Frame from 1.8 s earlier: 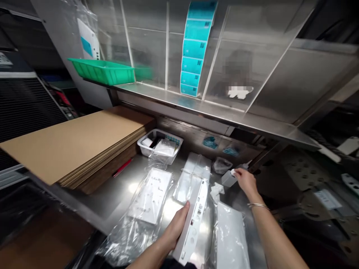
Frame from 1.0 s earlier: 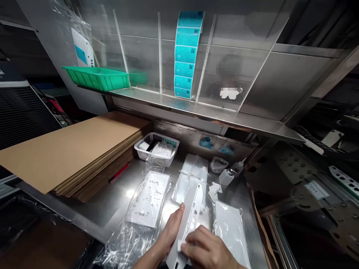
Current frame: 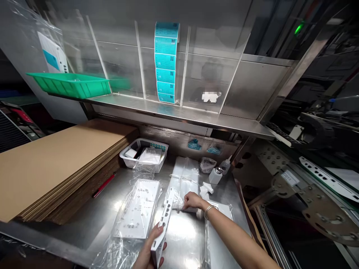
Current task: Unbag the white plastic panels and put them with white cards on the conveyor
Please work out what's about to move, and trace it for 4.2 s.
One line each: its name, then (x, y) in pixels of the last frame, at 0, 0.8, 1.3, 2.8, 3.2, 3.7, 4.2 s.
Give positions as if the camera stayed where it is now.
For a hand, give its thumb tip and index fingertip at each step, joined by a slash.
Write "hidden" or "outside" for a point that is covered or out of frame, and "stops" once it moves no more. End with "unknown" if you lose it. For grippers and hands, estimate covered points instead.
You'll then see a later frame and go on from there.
white plastic panel: (163, 224) (172, 199) (185, 228) (226, 234) stops
white plastic panel: (326, 179) (326, 179) (326, 179) (326, 179) (346, 176) (205, 234) (184, 221)
clear plastic bag: (177, 199) (175, 196) (186, 225) (228, 236) stops
left hand: (161, 226)/(160, 227) (158, 204)/(173, 199) (173, 237)/(172, 216) unknown
right hand: (184, 209)/(187, 206) (186, 203)/(189, 201) (198, 188)/(197, 191) (317, 201)/(337, 206) outside (219, 185)/(212, 182) (204, 198)/(200, 203)

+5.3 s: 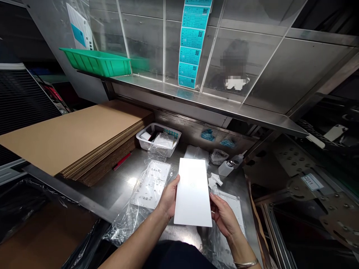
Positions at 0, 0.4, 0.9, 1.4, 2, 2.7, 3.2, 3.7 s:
white plastic panel: (193, 191) (191, 189) (210, 187) (205, 187) (195, 192) (193, 195) (194, 198) (194, 201)
left hand: (181, 175)/(192, 180) (180, 174)/(188, 177) (222, 232)/(205, 181) (203, 200)/(200, 178) (180, 180)/(194, 186) (182, 181)/(193, 186) (199, 194)/(189, 172) (203, 202)/(187, 173)

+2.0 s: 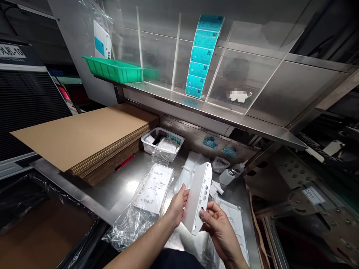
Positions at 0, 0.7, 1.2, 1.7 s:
white plastic panel: (197, 197) (196, 200) (197, 203) (198, 206)
left hand: (184, 184)/(197, 191) (185, 186)/(195, 191) (203, 198)/(192, 177) (207, 207)/(190, 177)
right hand: (202, 211)/(203, 210) (200, 212)/(201, 214) (197, 220)/(196, 221) (208, 179)/(205, 187)

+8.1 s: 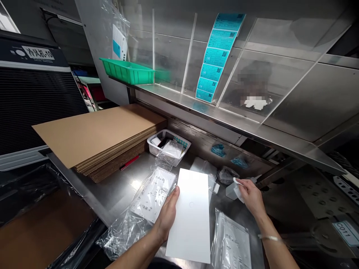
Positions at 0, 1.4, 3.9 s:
small white wiping cloth: (238, 187) (211, 224) hidden
right hand: (239, 186)/(234, 181) (215, 221)/(206, 209) (194, 210)/(196, 209)

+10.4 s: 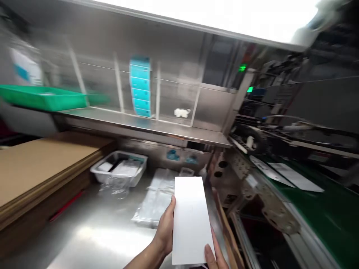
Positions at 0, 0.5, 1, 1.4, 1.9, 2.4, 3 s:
white plastic panel: (191, 220) (145, 218) (155, 212) (158, 215) (155, 218) (148, 218) (148, 212)
left hand: (177, 196)/(195, 202) (132, 199)/(152, 203) (143, 195)/(158, 200) (147, 198)/(157, 196) (143, 201)/(154, 199) (136, 199)/(150, 201) (135, 198)/(148, 200)

